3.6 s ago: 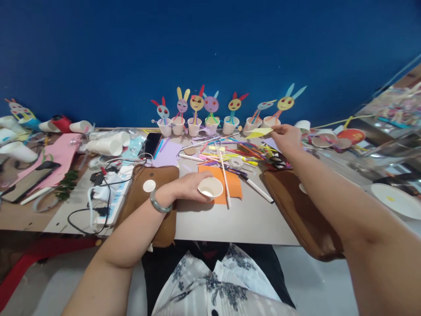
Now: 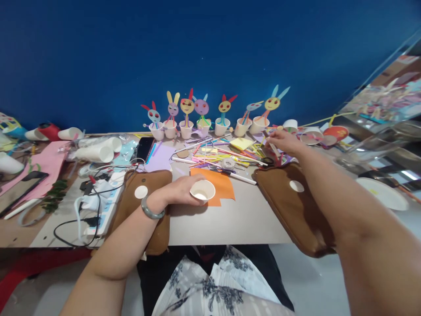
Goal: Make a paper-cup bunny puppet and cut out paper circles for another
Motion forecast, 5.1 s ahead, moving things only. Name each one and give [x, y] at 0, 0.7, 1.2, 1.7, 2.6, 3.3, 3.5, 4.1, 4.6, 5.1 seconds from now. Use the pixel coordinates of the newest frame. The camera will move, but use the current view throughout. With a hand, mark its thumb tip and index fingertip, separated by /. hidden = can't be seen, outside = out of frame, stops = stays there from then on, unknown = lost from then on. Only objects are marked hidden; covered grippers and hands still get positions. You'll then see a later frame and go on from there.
white pen: hidden hidden hidden [276, 189] [241, 232] [219, 226] [207, 224] [199, 222] [199, 221] [203, 223]
left hand: [206, 205]/[204, 190] [205, 204]/[205, 189] [204, 204]/[205, 189] [205, 204]/[205, 189] [204, 204]/[214, 178] stops
right hand: [266, 137]/[265, 141] [255, 151]/[252, 153] [264, 163]/[264, 159] [255, 179]/[247, 181] [224, 230]/[217, 233] [211, 223]/[207, 223] [204, 224]/[199, 224] [203, 218]/[194, 215] [202, 217]/[195, 214] [207, 222]/[198, 219]

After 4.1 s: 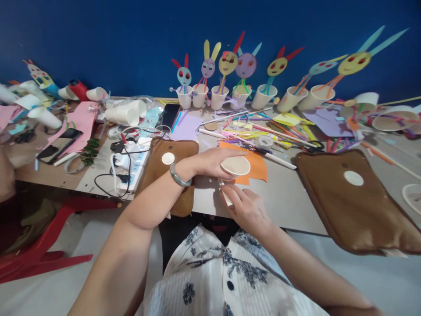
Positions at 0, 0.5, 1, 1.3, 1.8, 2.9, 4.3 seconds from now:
white pen: [226, 197] [225, 196] [230, 198] [236, 200] [248, 191] [259, 181] [260, 178]
right hand: [231, 194]/[221, 189] [229, 193]/[222, 189] [234, 198]/[225, 194] [236, 198]/[229, 196] [243, 190]/[239, 189] [252, 179]/[252, 182] [255, 176]/[253, 179]

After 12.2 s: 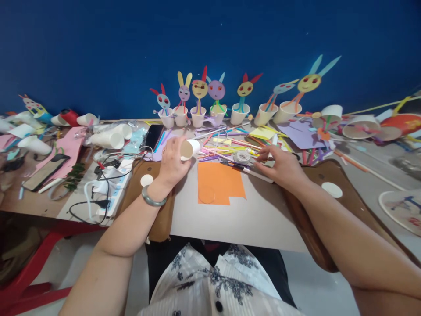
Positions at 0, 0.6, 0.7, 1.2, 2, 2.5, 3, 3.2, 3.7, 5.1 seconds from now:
white paper cup: [189, 149] [171, 137] [168, 135] [187, 134] [173, 134] stops
white pen: [273, 147] [264, 155] [262, 153] [259, 153] [258, 149] [256, 149] [258, 147] [258, 146] [261, 146] [281, 140]
white marker with black cap: [254, 173] [254, 173] [254, 173] [247, 169] [245, 184] stops
left hand: [190, 156]/[187, 139] [175, 145]/[161, 123] [172, 145]/[157, 123] [186, 144]/[177, 128] [203, 153]/[207, 145] [219, 185]/[213, 187] [217, 185]/[214, 184] [216, 185]/[215, 182] [214, 185]/[215, 181] [212, 185]/[210, 185]
right hand: [256, 161]/[259, 155] [251, 171]/[253, 164] [251, 171]/[252, 165] [251, 171]/[249, 165] [249, 163]/[244, 161] [249, 165]/[243, 161] [249, 165]/[243, 162] [251, 164]/[244, 161] [253, 164]/[246, 160] [260, 157]/[258, 149]

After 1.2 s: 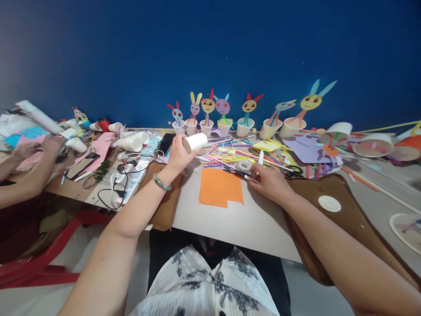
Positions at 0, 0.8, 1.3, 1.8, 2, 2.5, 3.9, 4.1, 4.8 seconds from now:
white paper cup: [195, 142] [183, 142] stops
white pen: [260, 163] [259, 159] [258, 159] [259, 158] [259, 157] [262, 157] [277, 152] [388, 137] [277, 149]
white marker with black cap: [246, 176] [246, 192] stops
left hand: [193, 150]/[186, 137] [207, 159]/[212, 153] [219, 189]/[214, 190] [217, 188]/[215, 188] [217, 189]/[216, 187] [216, 189]/[217, 186] [213, 188]/[211, 188] stops
right hand: [251, 180]/[250, 174] [250, 171]/[245, 169] [250, 174]/[244, 170] [251, 174]/[245, 170] [252, 173]/[246, 170] [254, 173]/[248, 169] [259, 166]/[257, 159] [318, 147]/[329, 134] [268, 168]/[266, 163]

